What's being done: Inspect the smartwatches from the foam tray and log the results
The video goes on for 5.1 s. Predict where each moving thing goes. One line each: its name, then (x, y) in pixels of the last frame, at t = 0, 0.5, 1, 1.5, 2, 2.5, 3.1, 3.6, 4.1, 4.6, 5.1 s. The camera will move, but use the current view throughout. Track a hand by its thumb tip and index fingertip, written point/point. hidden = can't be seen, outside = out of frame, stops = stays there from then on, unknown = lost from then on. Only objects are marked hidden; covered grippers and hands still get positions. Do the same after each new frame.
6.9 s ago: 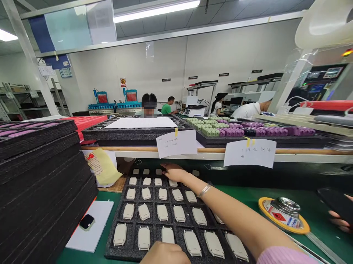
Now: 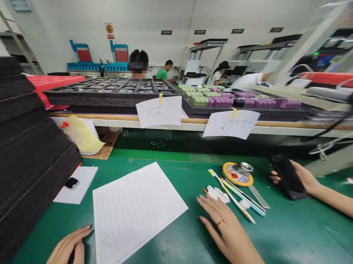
printed paper log sheet: (134, 210) (134, 210) (134, 210) (152, 198) (160, 190) stops
pastel blue and yellow pen: (244, 199) (236, 188) (232, 186) (174, 185) (135, 176) (135, 177) (138, 172) (136, 173) (137, 173) (144, 170) (152, 175)
right hand: (204, 216)/(197, 198) (250, 191)/(244, 191) (240, 187)/(238, 185) (164, 171)/(162, 156) (130, 166)/(128, 175) (120, 177)/(129, 177) (127, 176)/(137, 180) (127, 178)/(136, 181) (127, 177)/(136, 181) (131, 167)/(134, 175) (140, 165)/(140, 165)

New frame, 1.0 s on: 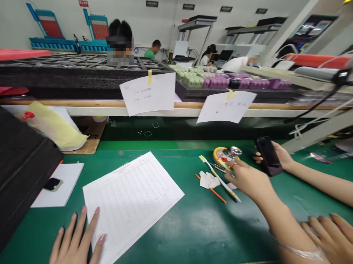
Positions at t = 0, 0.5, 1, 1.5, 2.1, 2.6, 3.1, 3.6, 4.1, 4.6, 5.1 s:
printed paper log sheet: (130, 202) (145, 193) (152, 182) stops
pastel blue and yellow pen: (222, 169) (168, 178) (124, 172) (124, 174) (128, 167) (126, 168) (127, 168) (134, 164) (144, 167) (145, 170) (156, 161)
left hand: (102, 240)/(98, 212) (132, 216)/(124, 193) (149, 211)/(135, 194) (153, 212)/(138, 194) (156, 211)/(139, 194) (157, 211)/(140, 194) (156, 212)/(141, 194) (152, 208)/(139, 192) (148, 205)/(138, 190) (151, 244)/(156, 218) (166, 229)/(145, 202)
right hand: (229, 170)/(226, 168) (156, 163)/(153, 147) (119, 161)/(117, 170) (108, 174)/(118, 173) (116, 172)/(128, 175) (117, 174)/(127, 176) (116, 173)/(127, 176) (121, 161)/(125, 169) (130, 157)/(130, 158) (131, 161)/(130, 157) (137, 155)/(134, 153)

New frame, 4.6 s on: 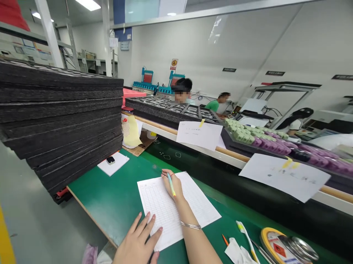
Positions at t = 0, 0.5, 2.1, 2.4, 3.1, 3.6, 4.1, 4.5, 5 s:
pastel blue and yellow pen: (171, 185) (182, 182) (183, 173) stops
left hand: (149, 245)/(162, 228) (166, 246)/(159, 209) (187, 225)/(189, 218) (189, 226)/(191, 216) (192, 228)/(192, 215) (192, 226)/(191, 214) (192, 228)/(191, 214) (192, 226)/(191, 214) (192, 230)/(192, 214)
right hand: (163, 172)/(163, 169) (169, 170)/(167, 168) (169, 166)/(169, 167) stops

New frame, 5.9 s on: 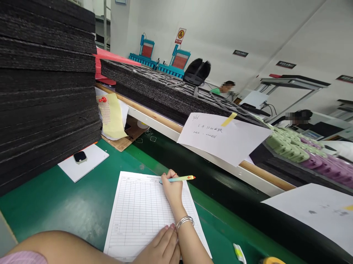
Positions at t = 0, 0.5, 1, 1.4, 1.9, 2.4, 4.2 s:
pastel blue and yellow pen: (178, 179) (178, 179) (179, 179) (180, 179) (179, 179) (178, 179) (166, 184)
left hand: (179, 261)/(179, 241) (179, 259)/(178, 241) (179, 262)/(178, 241) (179, 260)/(179, 241) (178, 257)/(179, 241) (180, 256)/(180, 241) (165, 256)/(173, 238)
right hand: (163, 169)/(163, 169) (163, 170)/(164, 169) (164, 169)/(164, 170) (164, 170)/(165, 170) (165, 170)/(165, 170) (164, 169)/(164, 170) (149, 175)/(149, 177)

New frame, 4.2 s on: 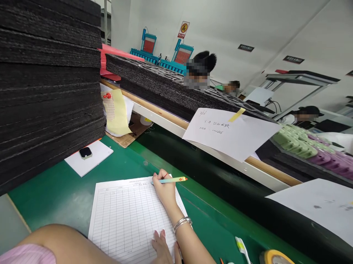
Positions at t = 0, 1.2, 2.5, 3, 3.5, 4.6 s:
pastel blue and yellow pen: (170, 180) (172, 180) (182, 177) (180, 176) (185, 178) (185, 177)
left hand: (169, 248)/(177, 231) (166, 250)/(176, 238) (169, 249)/(178, 242) (166, 248)/(178, 240) (163, 247)/(171, 229) (173, 255)/(178, 240)
right hand: (153, 170)/(153, 173) (154, 170)/(155, 173) (166, 167)/(165, 167) (163, 167)/(163, 167) (169, 169)/(169, 168) (169, 168)/(169, 168)

